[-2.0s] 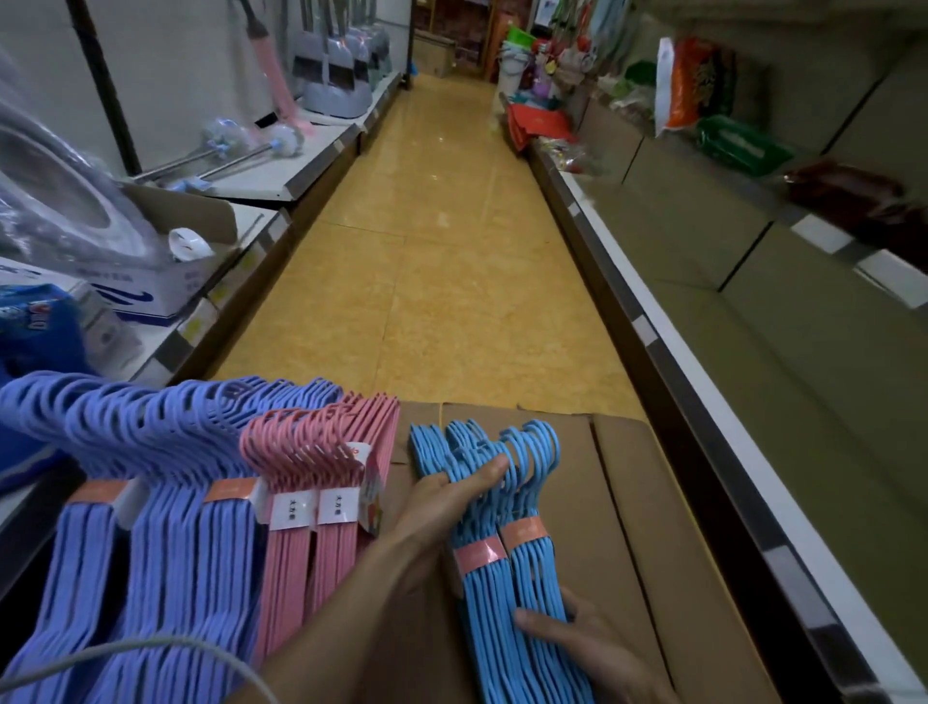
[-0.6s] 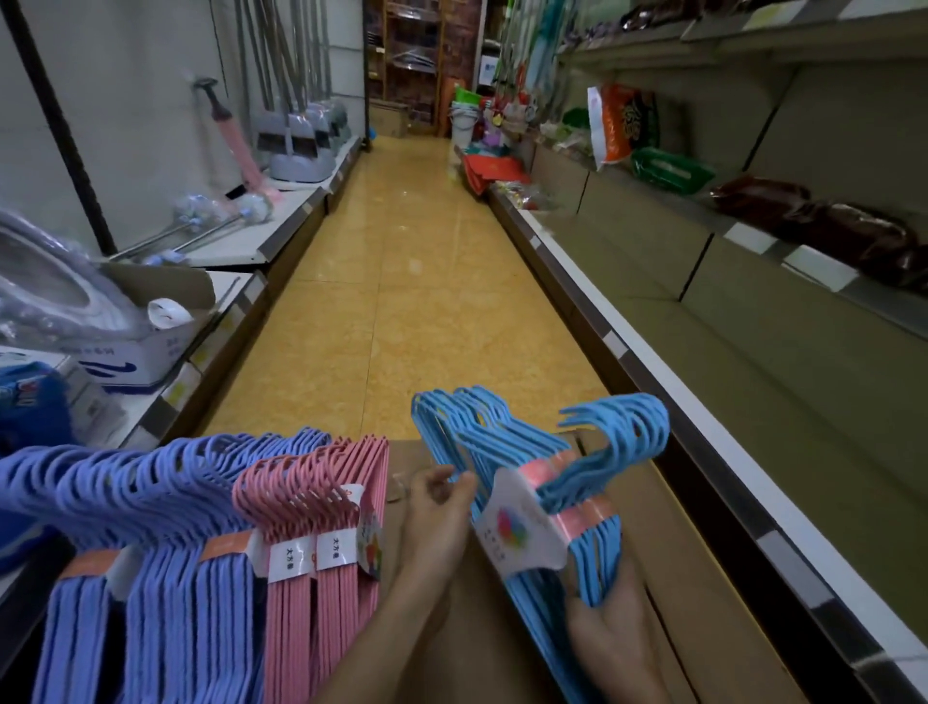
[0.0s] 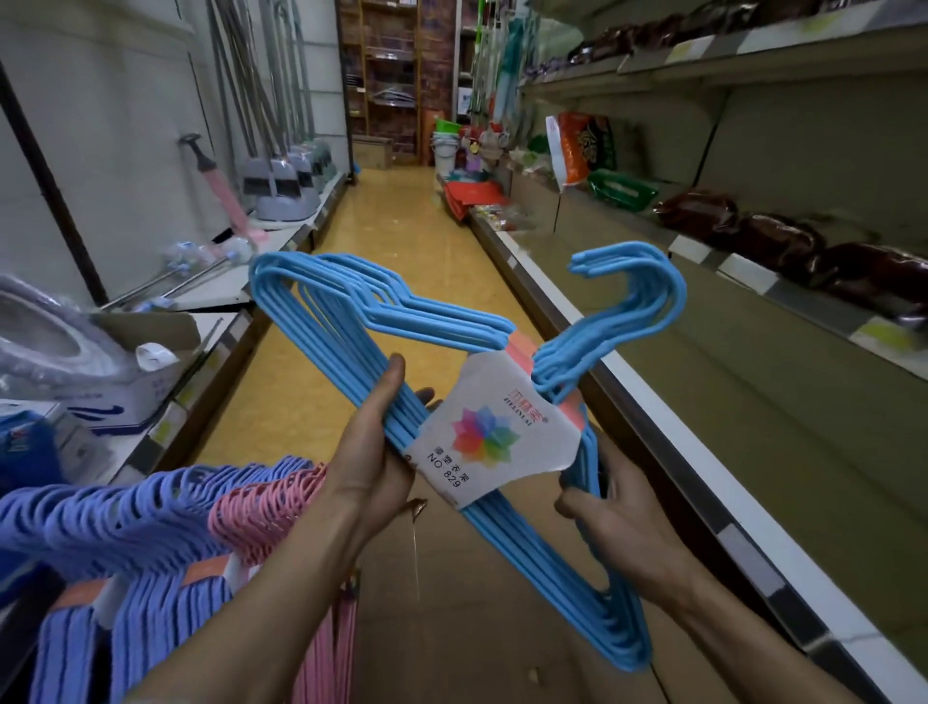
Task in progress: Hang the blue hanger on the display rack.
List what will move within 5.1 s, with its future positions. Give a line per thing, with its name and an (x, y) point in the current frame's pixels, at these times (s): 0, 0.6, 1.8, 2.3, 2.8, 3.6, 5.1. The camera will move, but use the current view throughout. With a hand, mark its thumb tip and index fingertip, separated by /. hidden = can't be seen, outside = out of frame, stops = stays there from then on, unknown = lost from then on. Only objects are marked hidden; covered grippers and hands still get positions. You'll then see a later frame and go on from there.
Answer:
light blue hanger bundle: (486, 428) outside hidden hidden hidden hidden hidden
left hand: (403, 358)/(420, 373) outside unknown
right hand: (551, 502)/(546, 443) outside unknown

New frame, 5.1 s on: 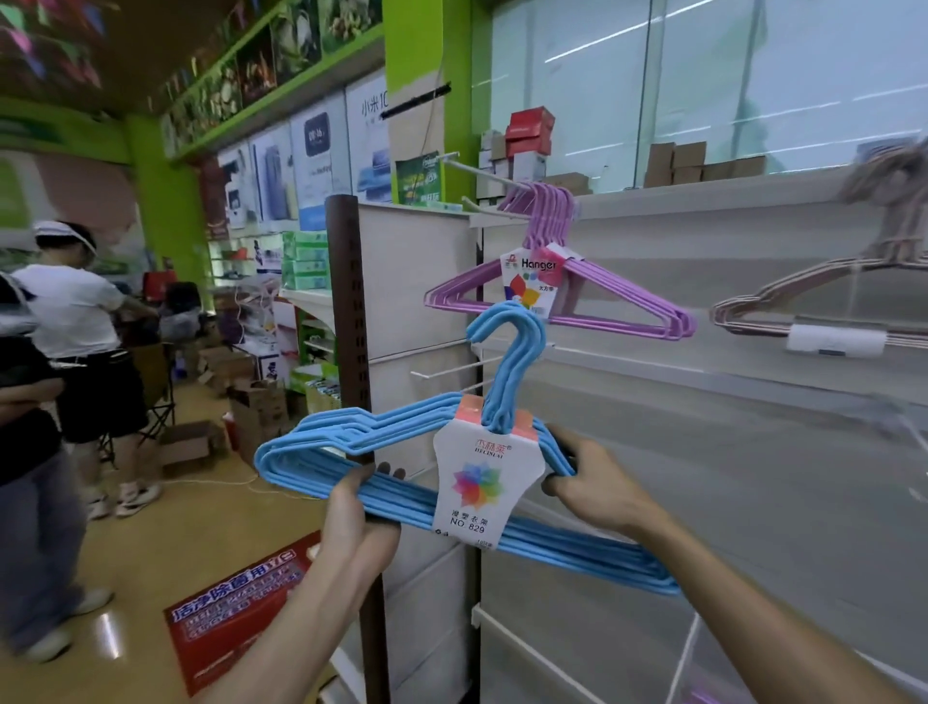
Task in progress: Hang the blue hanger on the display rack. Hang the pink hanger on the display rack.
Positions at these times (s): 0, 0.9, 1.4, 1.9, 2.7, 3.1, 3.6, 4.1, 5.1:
light blue hanger bundle: (480, 479) (484, 455) (500, 447) (510, 441) (508, 438) (508, 438) hidden hidden hidden
left hand: (384, 465)/(382, 461) (434, 461)/(437, 456) (462, 445)/(465, 441) (472, 432)/(481, 430) (487, 472)/(481, 469) (674, 577)/(689, 586) unknown
right hand: (551, 486)/(523, 432) (535, 456)/(521, 430) (539, 450)/(539, 426) (540, 450)/(555, 417) (585, 461)/(601, 440) (883, 616)/(882, 572) unknown

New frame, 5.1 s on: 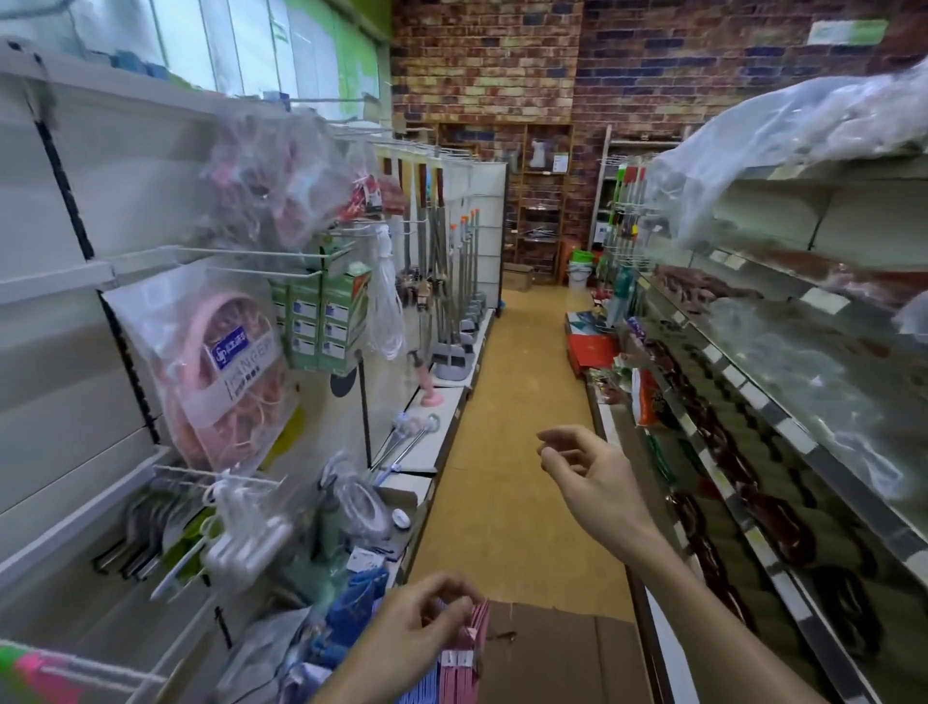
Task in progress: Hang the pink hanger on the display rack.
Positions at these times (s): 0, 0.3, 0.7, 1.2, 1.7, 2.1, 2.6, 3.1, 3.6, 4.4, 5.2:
pink hanger bundle: (460, 665) (460, 665) (460, 665) (460, 665) (460, 665) (460, 665) (464, 666) (482, 670) (501, 679) (511, 658) (497, 617)
left hand: (465, 597)/(474, 605) (466, 561)/(474, 563) (469, 631)/(475, 617) (453, 644)/(457, 636) (440, 627)/(444, 623) (440, 624)/(443, 619) (442, 634)/(435, 617) (459, 632)/(455, 620) (475, 646)/(474, 634) (475, 642)/(472, 627) (457, 587)/(461, 590)
right hand: (544, 448)/(538, 434) (531, 432)/(526, 420) (531, 498)/(528, 488) (503, 576)/(503, 568) (485, 609)/(483, 602) (469, 658)/(482, 646) (451, 680)/(460, 680) (462, 684)/(474, 674) (477, 695)/(508, 673) (503, 694)/(521, 667) (510, 655)/(505, 631)

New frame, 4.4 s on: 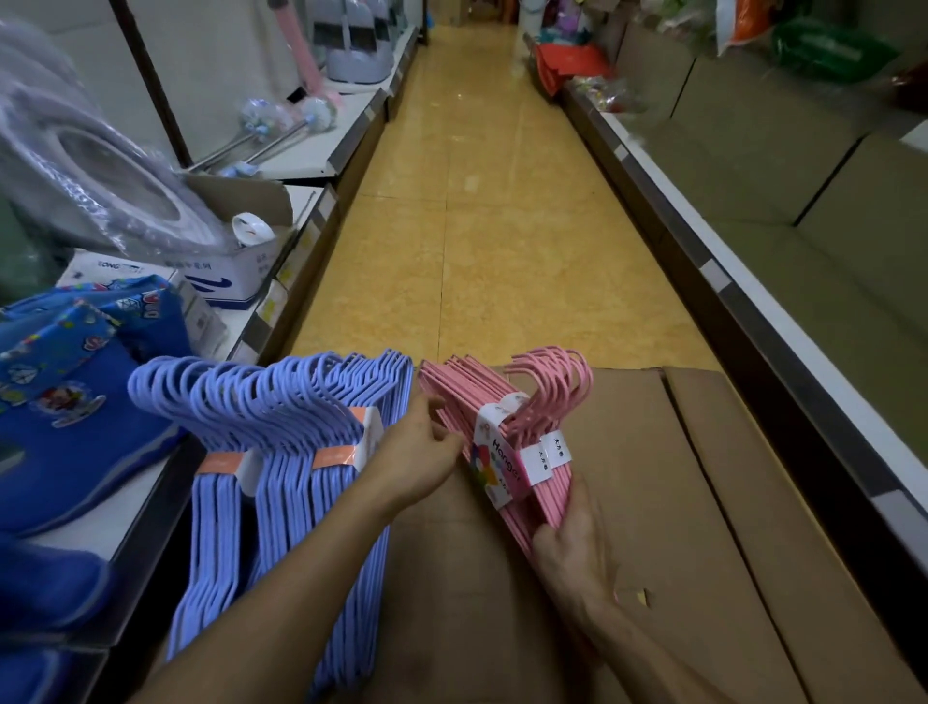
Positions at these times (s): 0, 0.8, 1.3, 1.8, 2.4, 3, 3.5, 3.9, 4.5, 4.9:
pink hanger bundle: (519, 453) (518, 350) hidden hidden hidden hidden hidden hidden hidden hidden
left hand: (462, 427)/(447, 395) (392, 244)/(408, 257) unknown
right hand: (539, 528)/(573, 465) (610, 437)/(598, 359) unknown

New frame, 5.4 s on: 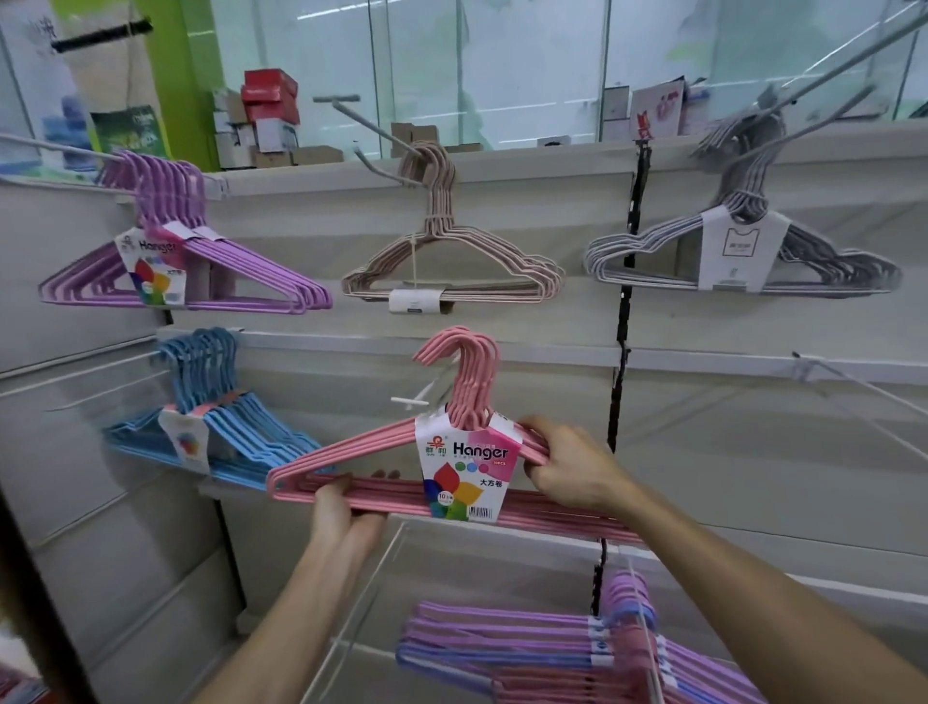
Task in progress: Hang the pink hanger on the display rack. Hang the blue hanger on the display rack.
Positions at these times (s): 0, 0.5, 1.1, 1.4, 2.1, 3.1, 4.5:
pink hanger bundle: (464, 470) (463, 452) (464, 447) (460, 447) (447, 456) hidden hidden
left hand: (360, 474)/(367, 467) (380, 454)/(384, 446) (390, 451)/(392, 448) (390, 462)/(396, 460) (418, 481)/(430, 480) unknown
right hand: (535, 468)/(509, 431) (517, 455)/(504, 417) (513, 460)/(510, 410) (502, 466)/(514, 412) (614, 478)/(629, 430) unknown

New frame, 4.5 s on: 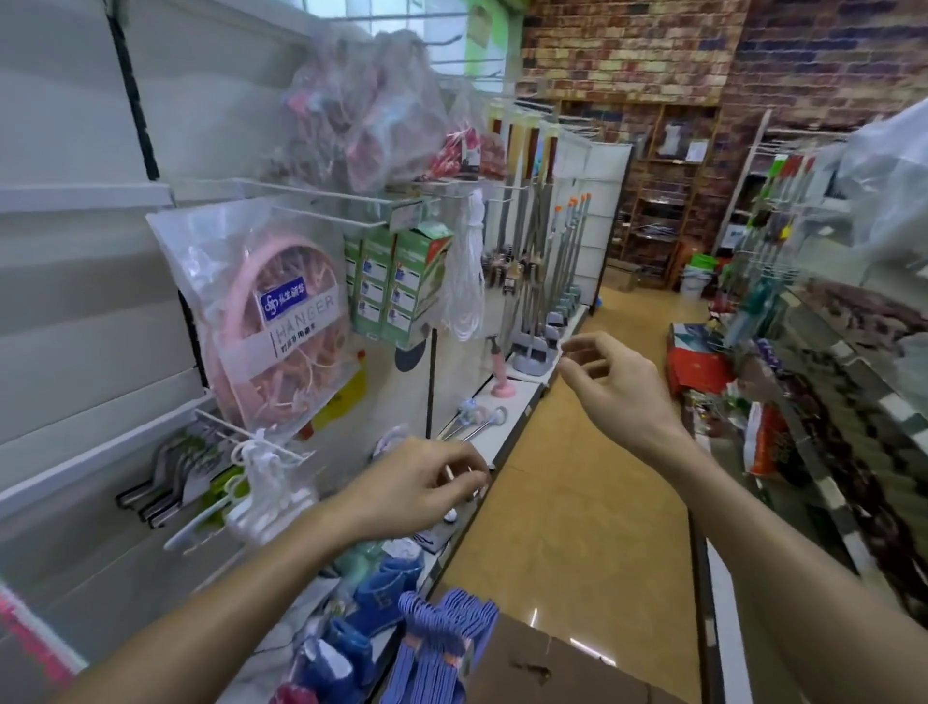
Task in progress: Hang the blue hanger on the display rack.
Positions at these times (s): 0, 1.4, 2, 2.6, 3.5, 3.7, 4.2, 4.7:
large periwinkle blue hanger bundle: (439, 656) (439, 656) (439, 656) (443, 672) outside stops
left hand: (486, 473)/(489, 481) (408, 637)/(415, 638) (411, 682)/(407, 692) (419, 670)/(425, 678) outside outside (482, 703)/outside (480, 703)/outside
right hand: (563, 357)/(562, 348) (482, 636)/(483, 629) (455, 697)/(463, 697) outside/(439, 695) outside outside outside outside

